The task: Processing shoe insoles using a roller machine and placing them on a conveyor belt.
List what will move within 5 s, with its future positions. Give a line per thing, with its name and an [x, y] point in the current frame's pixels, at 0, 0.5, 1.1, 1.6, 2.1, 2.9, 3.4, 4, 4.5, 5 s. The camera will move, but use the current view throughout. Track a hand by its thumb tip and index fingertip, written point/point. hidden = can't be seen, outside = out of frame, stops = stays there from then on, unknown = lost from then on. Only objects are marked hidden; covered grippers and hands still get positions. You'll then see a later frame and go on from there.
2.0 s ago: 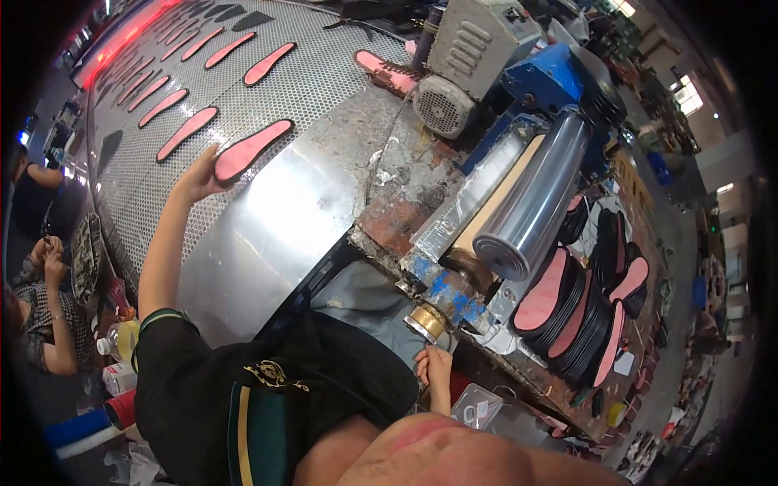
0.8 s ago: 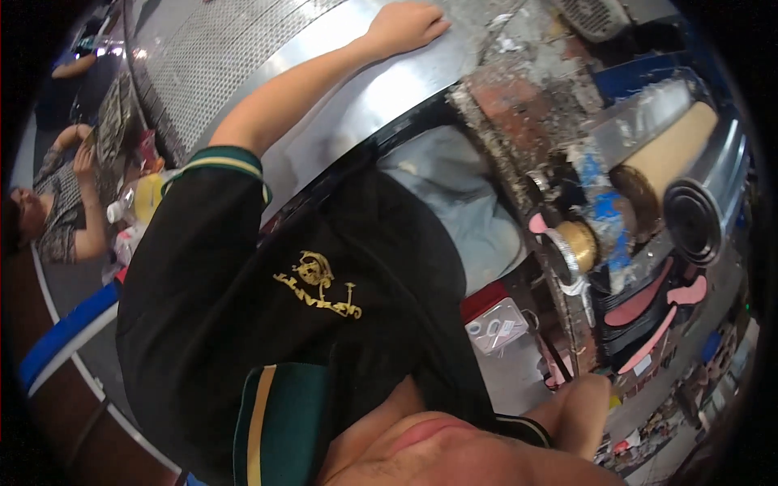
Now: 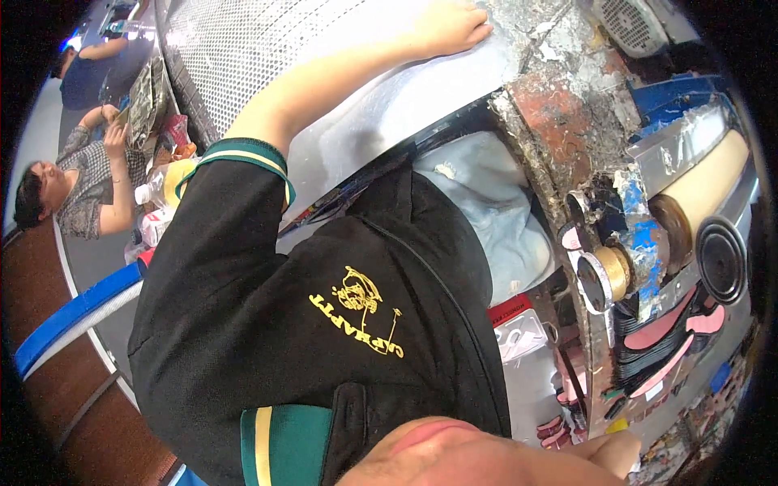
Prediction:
pink and black insole: hidden hidden hidden hidden hidden [741, 310] [715, 201] outside [450, 2] [451, 3]
pink and black insole: hidden hidden hidden hidden hidden hidden hidden hidden [659, 253] [677, 319]

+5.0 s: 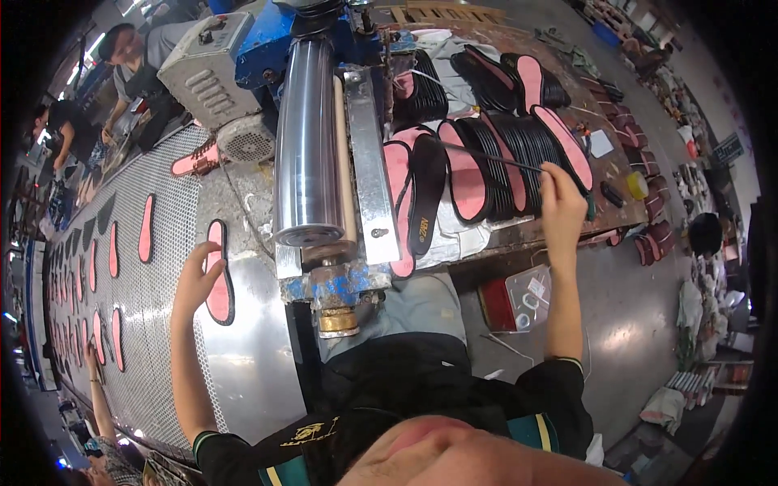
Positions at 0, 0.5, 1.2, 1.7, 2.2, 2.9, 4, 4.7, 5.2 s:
pink and black insole: [219, 272] [219, 272] [219, 272] [219, 272] [219, 272] [187, 261] [190, 213] [173, 225] [173, 225]
pink and black insole: [489, 156] [478, 116] [259, 142] [183, 295] [128, 335] stops
small stack of black insoles: [472, 173] [472, 173] [472, 173] [472, 173] [472, 173] [472, 173] [473, 166] [498, 106] [457, 155]
left hand: [222, 262]/[218, 249] [225, 198]/[226, 167] [261, 185]/[253, 116] [213, 270]/[216, 245] [151, 329]/[156, 324] [206, 282]/[184, 281] [206, 232]/[206, 233] [256, 253]/[253, 257] [257, 252]/[255, 255]
right hand: [549, 175]/[548, 166] [574, 136]/[567, 125] [446, 262]/[437, 261] [417, 306]/[415, 310] [418, 303]/[417, 309] [420, 303]/[419, 308] [495, 172]/[509, 160] [519, 88]/[506, 96] [454, 173]/[479, 156]

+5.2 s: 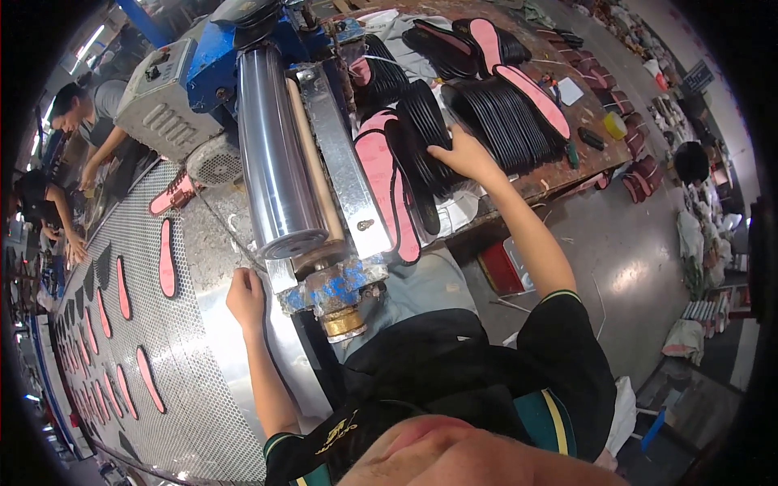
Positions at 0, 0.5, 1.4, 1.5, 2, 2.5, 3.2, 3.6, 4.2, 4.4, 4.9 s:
small stack of black insoles: [428, 131] [430, 149] [430, 149] [430, 149] [430, 149] [430, 149] [430, 149] [430, 149] hidden hidden hidden
pink and black insole: hidden [470, 134] [455, 85] [431, 101] [411, 132] [418, 104] [429, 80] [351, 110] [187, 235] [187, 297] [158, 379]
left hand: [252, 271]/[250, 274] [252, 271]/[250, 275] [250, 271]/[248, 274] [251, 271]/[249, 274] [252, 270]/[249, 275] [252, 271]/[249, 275] [243, 272]/[243, 271] [237, 203]/[221, 148] [218, 242]/[190, 195] [219, 295]/[207, 264] [171, 374]/[176, 367]
right hand: [430, 150]/[450, 128] [444, 170]/[459, 151] [476, 141]/[479, 118] [468, 146]/[468, 124] [447, 167]/[450, 152] [463, 143]/[464, 120] [493, 113]/[481, 95] [441, 111]/[427, 85] [425, 164]/[423, 138] [437, 160]/[430, 137] [442, 153]/[435, 130]

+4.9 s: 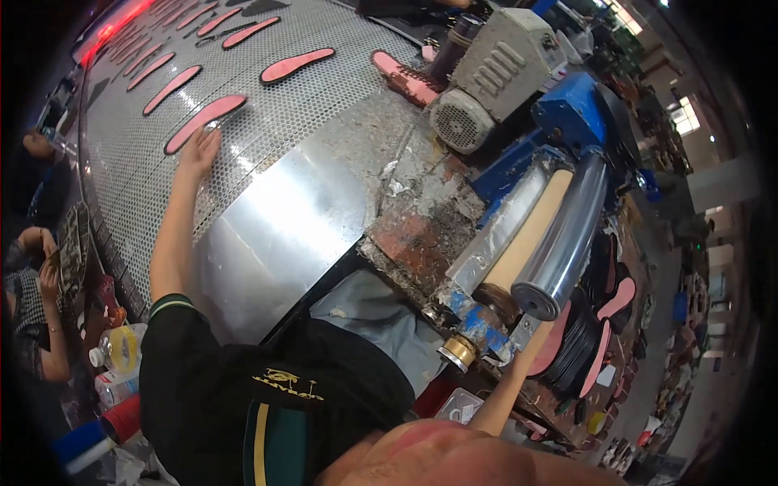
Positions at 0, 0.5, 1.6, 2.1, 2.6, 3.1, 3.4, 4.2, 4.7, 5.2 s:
pink and black insole: hidden [589, 263] [263, 139] [286, 192] stops
pink and black insole: hidden hidden [641, 131] [587, 267] [532, 172] [367, 33] [352, 95] [406, 121] stops
stack of black insoles with gold logo: [569, 345] [569, 345] [569, 345] [569, 345] [569, 345] [569, 345] [569, 345] [569, 345] [571, 331] [489, 399]
left hand: [201, 129]/[208, 131] [367, 115]/[379, 96] [243, 149]/[250, 146] [323, 145]/[328, 137] [471, 172]/[519, 129] [318, 28]/[333, 42] [301, 84]/[300, 87] [328, 187]/[334, 196] [343, 202]/[344, 201] [391, 372]/[401, 354]
right hand: [532, 311]/[547, 297] [597, 311]/[606, 284] [647, 170]/[667, 168] [607, 315]/[618, 282] [525, 336]/[539, 321] [512, 352]/[517, 341] [508, 369]/[512, 361] [556, 328]/[572, 345] [556, 314]/[588, 329] [514, 419]/[519, 392]

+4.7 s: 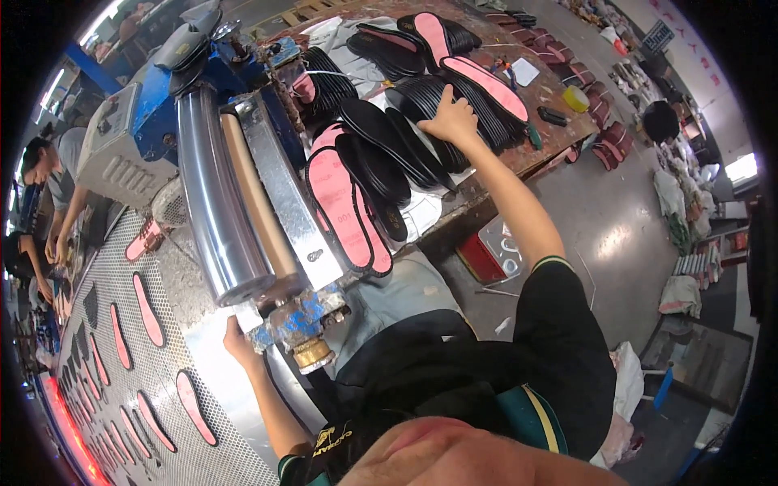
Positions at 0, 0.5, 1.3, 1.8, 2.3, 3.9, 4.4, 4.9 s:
stack of black insoles with gold logo: [440, 115] [469, 252] [410, 374] [406, 372] [386, 356] [433, 346] [454, 119] [442, 115]
left hand: [244, 320]/[244, 318] [381, 357]/[372, 335] [383, 387]/[403, 349] [383, 392]/[368, 354] [360, 360]/[358, 349] [329, 333]/[347, 324] [260, 343]/[276, 359] [260, 335]/[276, 354]
right hand: [421, 122]/[456, 86] [516, 220]/[491, 197] [424, 381]/[398, 335] [383, 377]/[368, 360] [413, 316]/[402, 307] [456, 344]/[418, 312] [465, 111]/[466, 124] [374, 86]/[384, 73]

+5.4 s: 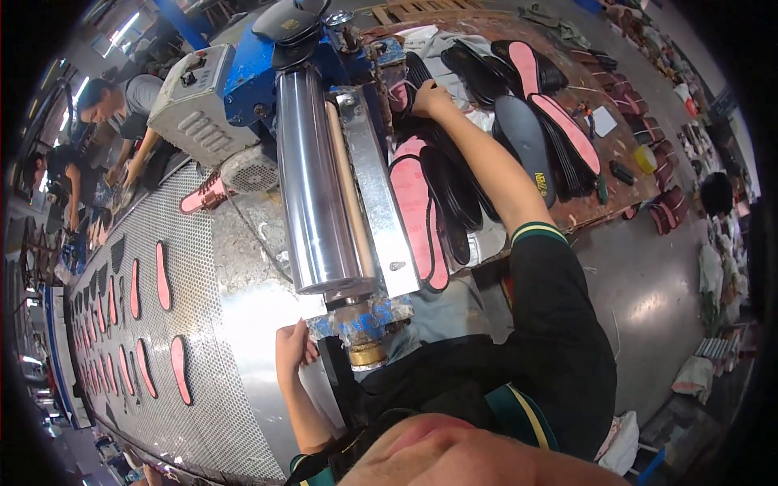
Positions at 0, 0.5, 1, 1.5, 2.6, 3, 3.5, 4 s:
thick stack of pink and black insoles: [410, 87] [450, 76] [554, 81] [480, 317] [384, 395] [400, 380] [431, 382] [445, 352]
left hand: [302, 319]/[310, 342] [304, 315]/[312, 335] [314, 325]/[317, 336] [319, 347]/[325, 349] [340, 443]/[343, 381] [383, 409]/[371, 374] [396, 373]/[410, 365] [418, 371]/[433, 341]
right hand: [409, 110]/[438, 79] [461, 52]/[474, 54] [598, 150]/[550, 125] [531, 346]/[495, 322] [402, 391]/[378, 359] [405, 382]/[392, 354] [487, 339]/[458, 353] [515, 331]/[484, 346]

